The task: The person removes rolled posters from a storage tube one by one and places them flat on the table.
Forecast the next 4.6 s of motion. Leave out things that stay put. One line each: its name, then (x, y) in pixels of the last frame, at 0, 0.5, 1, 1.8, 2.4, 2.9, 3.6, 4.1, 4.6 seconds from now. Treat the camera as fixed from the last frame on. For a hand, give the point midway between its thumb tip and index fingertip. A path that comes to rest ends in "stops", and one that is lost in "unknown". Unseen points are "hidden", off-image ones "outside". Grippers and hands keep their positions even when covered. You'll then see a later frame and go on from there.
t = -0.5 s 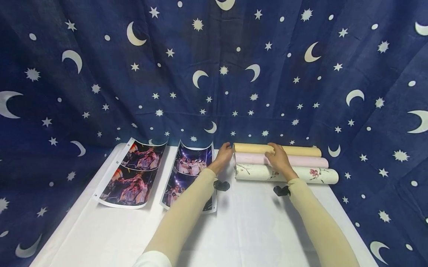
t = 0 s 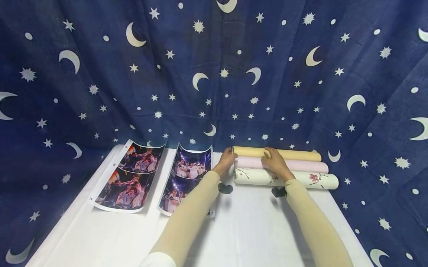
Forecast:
yellow storage tube: (277, 154) (277, 153) (279, 152) (285, 150) (289, 147) (289, 148) (282, 165) (275, 181) (268, 193)
left hand: (235, 152) (239, 154) (241, 145) (253, 137) (247, 138) (239, 142) (224, 160) (216, 174) (210, 183)
right hand: (266, 152) (266, 154) (268, 152) (276, 148) (275, 145) (272, 146) (261, 164) (253, 179) (246, 191)

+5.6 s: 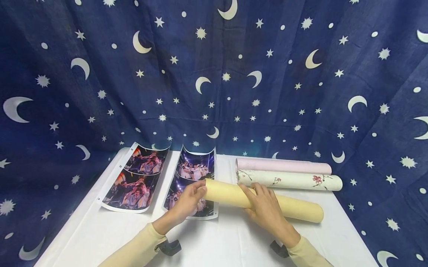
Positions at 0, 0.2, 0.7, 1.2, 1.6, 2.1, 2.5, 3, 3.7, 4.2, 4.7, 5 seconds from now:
yellow storage tube: (265, 202) (264, 201) (264, 201) (264, 201) (264, 203) (265, 204) (265, 201) (266, 197) (270, 200) (273, 200) (278, 200) (279, 200)
left hand: (210, 187) (209, 187) (208, 188) (207, 187) (209, 186) (209, 188) (208, 187) (203, 187) (196, 186) (192, 184) (189, 184) (188, 183)
right hand: (243, 198) (241, 197) (238, 197) (238, 196) (238, 197) (239, 199) (240, 196) (239, 194) (244, 195) (247, 196) (251, 197) (253, 197)

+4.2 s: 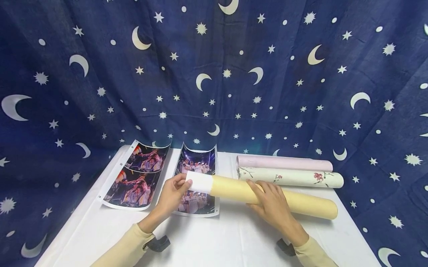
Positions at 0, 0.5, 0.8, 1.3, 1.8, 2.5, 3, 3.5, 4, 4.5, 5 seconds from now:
yellow storage tube: (275, 198) (279, 198) (280, 198) (283, 198) (286, 198) (291, 197) (294, 195) (298, 194) (301, 191) (305, 193) (310, 195)
World Champions poster: (200, 182) (201, 183) (200, 183) (201, 182) (201, 181) (200, 181) (199, 180) (198, 177) (197, 173) (196, 169) (184, 162)
left hand: (193, 182) (190, 182) (189, 181) (187, 180) (185, 179) (178, 177) (172, 176) (167, 172) (160, 165) (152, 163) (139, 159)
right hand: (249, 194) (253, 195) (254, 195) (256, 194) (260, 194) (265, 193) (268, 193) (271, 191) (276, 188) (280, 188) (285, 188)

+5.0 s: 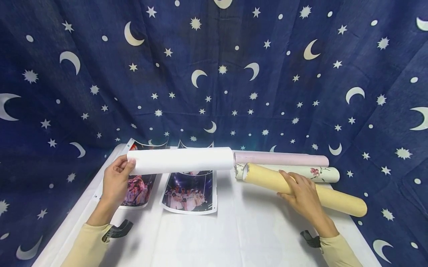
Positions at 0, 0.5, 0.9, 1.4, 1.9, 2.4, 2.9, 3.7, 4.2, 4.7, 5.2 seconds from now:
yellow storage tube: (306, 190) (301, 196) (296, 192) (295, 187) (291, 181) (289, 173) stops
World Champions poster: (181, 160) (177, 156) (178, 157) (178, 157) (173, 156) (173, 158) (175, 159) (217, 164) (229, 169) (226, 157) (219, 159)
white floral storage tube: (289, 170) (289, 170) (289, 170) (287, 171) (285, 166) (282, 158) stops
pink storage tube: (282, 159) (282, 159) (282, 159) (282, 159) (280, 154) (276, 148) stops
left hand: (135, 158) (130, 156) (130, 157) (129, 157) (124, 157) (125, 157) (128, 158) (168, 157) (186, 161) (172, 151) (204, 166)
right hand: (281, 184) (276, 191) (272, 190) (272, 186) (269, 180) (268, 172) (265, 170) (254, 169) (247, 175) (252, 170) (240, 174)

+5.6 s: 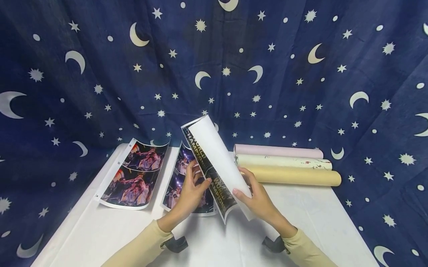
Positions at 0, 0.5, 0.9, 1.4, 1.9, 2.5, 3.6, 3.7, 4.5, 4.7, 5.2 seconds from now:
World Champions poster: (218, 165) (216, 166) (223, 169) (225, 176) (224, 177) (218, 172) (208, 147) (209, 147) (227, 161) (227, 168) (225, 185)
left hand: (205, 169) (198, 170) (197, 171) (196, 171) (195, 174) (188, 171) (179, 162) (181, 163) (162, 159) (165, 161) (178, 181)
right hand: (238, 180) (245, 175) (244, 181) (253, 182) (258, 182) (262, 174) (246, 180) (248, 179) (274, 180) (274, 183) (272, 183)

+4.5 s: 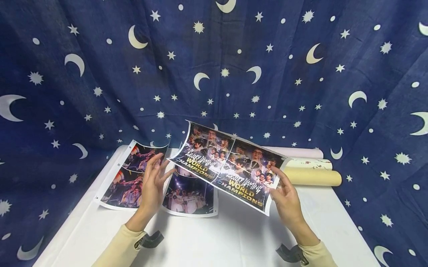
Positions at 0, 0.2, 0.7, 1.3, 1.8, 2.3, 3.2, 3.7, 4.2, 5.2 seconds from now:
World Champions poster: (226, 162) (226, 169) (224, 185) (224, 190) (224, 192) (226, 192) (233, 189) (254, 193) (270, 198) (279, 205)
left hand: (161, 160) (164, 162) (178, 182) (178, 187) (176, 189) (178, 188) (186, 187) (209, 191) (227, 197) (242, 208)
right hand: (273, 180) (273, 183) (271, 183) (272, 189) (277, 194) (276, 193) (282, 192) (303, 198) (320, 203) (324, 204)

